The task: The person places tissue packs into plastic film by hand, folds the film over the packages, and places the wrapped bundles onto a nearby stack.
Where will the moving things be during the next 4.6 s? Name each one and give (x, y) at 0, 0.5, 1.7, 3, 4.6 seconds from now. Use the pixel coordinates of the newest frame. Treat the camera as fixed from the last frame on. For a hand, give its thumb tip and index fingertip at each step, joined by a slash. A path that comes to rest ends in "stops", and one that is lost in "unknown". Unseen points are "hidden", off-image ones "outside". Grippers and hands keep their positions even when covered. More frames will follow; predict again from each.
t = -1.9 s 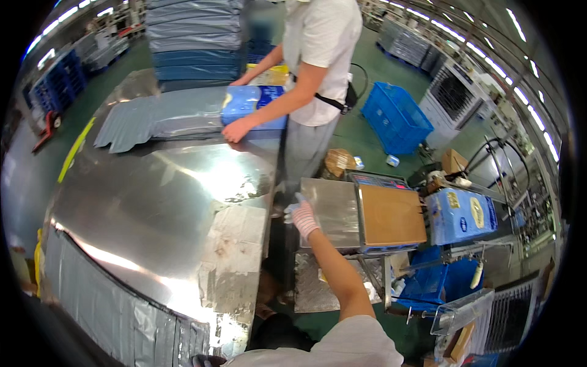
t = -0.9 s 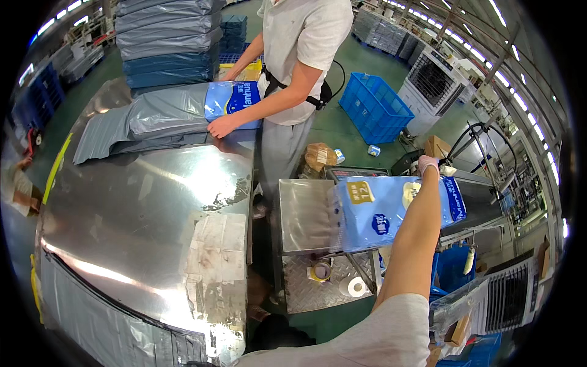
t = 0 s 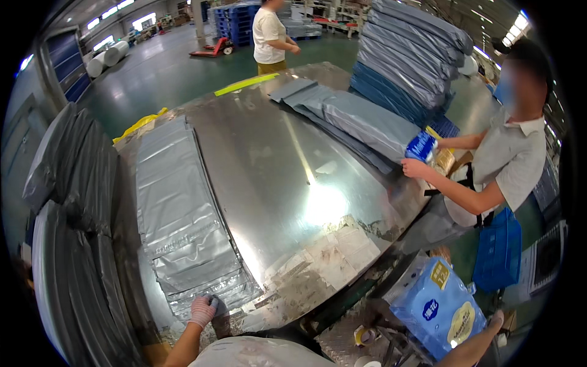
blue Manhua tissue pack: (438, 310) (447, 310) (443, 310) (249, 286) (236, 292)
left hand: (216, 301)/(211, 301) (210, 303)/(207, 302) (376, 301)/(378, 300) (168, 250)/(162, 240) (193, 259)/(178, 247)
right hand: (489, 321)/(488, 322) (472, 307)/(473, 312) (427, 281)/(442, 281) (328, 289)/(337, 289) (291, 351)/(303, 343)

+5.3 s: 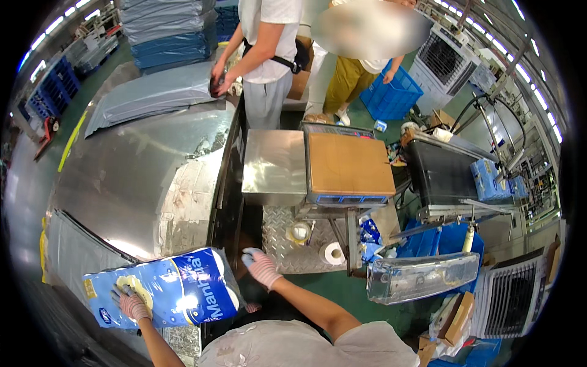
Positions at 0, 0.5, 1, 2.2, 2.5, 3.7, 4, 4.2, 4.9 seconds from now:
blue Manhua tissue pack: (160, 292) (160, 294) (167, 309) (170, 318) (168, 317) (160, 310) (158, 304) (160, 298) (161, 299)
gray plastic film bag: (78, 248) (78, 248) (78, 248) (78, 248) (78, 248) (78, 248) (84, 265) (83, 260) (92, 268)
left hand: (124, 286)/(113, 286) (133, 292)/(120, 291) (139, 303)/(125, 298) (145, 314)/(130, 310) (147, 316)/(132, 311) (128, 321)/(128, 323) (126, 319)/(124, 320) (119, 318)/(115, 316) (119, 313)/(119, 311)
right hand: (244, 258)/(245, 254) (198, 266)/(204, 253) (209, 295)/(219, 283) (217, 312)/(228, 301) (205, 311)/(219, 299) (153, 272)/(161, 270) (107, 251)/(108, 248) (107, 245)/(107, 244) (107, 253)/(105, 251)

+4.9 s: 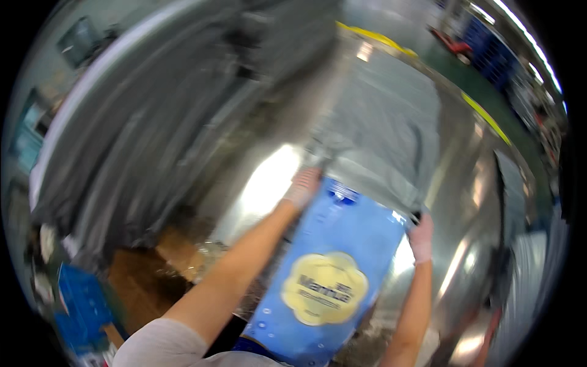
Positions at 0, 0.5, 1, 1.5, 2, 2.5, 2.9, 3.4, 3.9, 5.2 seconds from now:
gray plastic film bag: (381, 138) (396, 158) (342, 253) (356, 235) (340, 241) (337, 258) (346, 236) (334, 228) (338, 239) (354, 199)
left hand: (322, 174)/(324, 173) (319, 223)/(319, 220) (244, 326)/(249, 320) (270, 321)/(279, 314) (247, 328)/(250, 324) (284, 346)/(292, 340) (257, 336)/(259, 334) (155, 266)/(155, 261) (286, 313)/(317, 303) (275, 237)/(287, 243)
right hand: (412, 219)/(414, 211) (379, 239)/(377, 233) (293, 328)/(293, 318) (293, 327)/(296, 316) (309, 343)/(317, 339) (288, 348)/(285, 344) (287, 333)/(282, 329) (288, 338)/(281, 334) (299, 343)/(297, 341) (349, 284)/(336, 273)

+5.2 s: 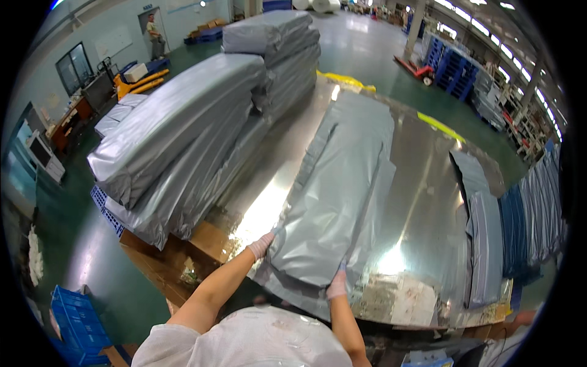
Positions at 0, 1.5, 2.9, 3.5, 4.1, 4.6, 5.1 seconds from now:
gray plastic film bag: (332, 197) (146, 116) stops
blue Manhua tissue pack: (427, 361) (427, 361) (444, 305) (410, 294) (378, 234) (319, 244) (320, 251)
gray plastic film bag: hidden (324, 192) (370, 168) (369, 150) stops
left hand: (281, 225)/(289, 231) (109, 199)/(109, 202) (337, 165)/(336, 155) (380, 285)/(382, 296) (342, 212)/(348, 218) (272, 258)/(280, 258) (240, 284)/(255, 290)
right hand: (341, 257)/(330, 255) (216, 210)/(220, 196) (460, 336)/(458, 342) (435, 299)/(423, 301) (412, 244)/(396, 241) (312, 279)/(322, 282) (311, 310)/(311, 303)

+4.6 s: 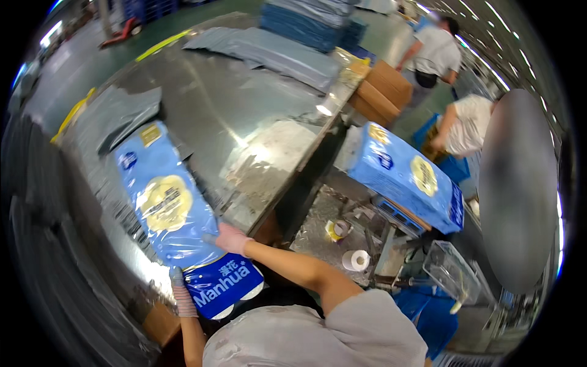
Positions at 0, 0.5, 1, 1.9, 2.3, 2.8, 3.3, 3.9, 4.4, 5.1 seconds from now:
blue Manhua tissue pack: (179, 216) (186, 218) (158, 205) (233, 173) (256, 168) (202, 216) (179, 203) (170, 178) (164, 181) (179, 206)
gray plastic film bag: (124, 119) (124, 119) (124, 119) (124, 119) (124, 119) (124, 119) (139, 133) (138, 129) (137, 129) (147, 137)
left hand: (177, 266)/(183, 259) (200, 305)/(213, 293) (153, 300)/(151, 264) (275, 273)/(254, 237) (278, 274)/(257, 244) (141, 200)/(137, 198) (136, 188)/(134, 188) (134, 194)/(131, 191) (126, 181)/(124, 181) (141, 200)/(140, 199)
right hand: (208, 236)/(219, 226) (243, 246)/(239, 243) (224, 202)/(210, 212) (271, 211)/(257, 215) (294, 212)/(285, 215) (260, 209)/(257, 205) (188, 145)/(186, 142) (185, 146)/(182, 146) (170, 129)/(170, 127) (191, 151)/(189, 147)

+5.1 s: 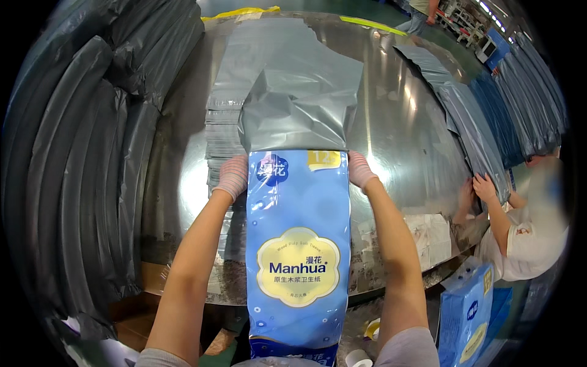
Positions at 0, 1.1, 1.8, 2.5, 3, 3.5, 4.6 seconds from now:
gray plastic film bag: (301, 106) (273, 257) (265, 267) (262, 300) (267, 275) (257, 277) (240, 221)
left hand: (243, 166)/(243, 164) (249, 334)/(252, 323) (273, 337)/(266, 327) (306, 355)/(307, 349) (165, 331)/(156, 322) (238, 312)/(213, 288) (227, 272)/(220, 238)
right hand: (340, 166)/(341, 159) (306, 336)/(304, 329) (311, 325)/(314, 316) (310, 345)/(306, 338) (317, 333)/(320, 318) (333, 312)/(328, 316) (316, 244)/(308, 230)

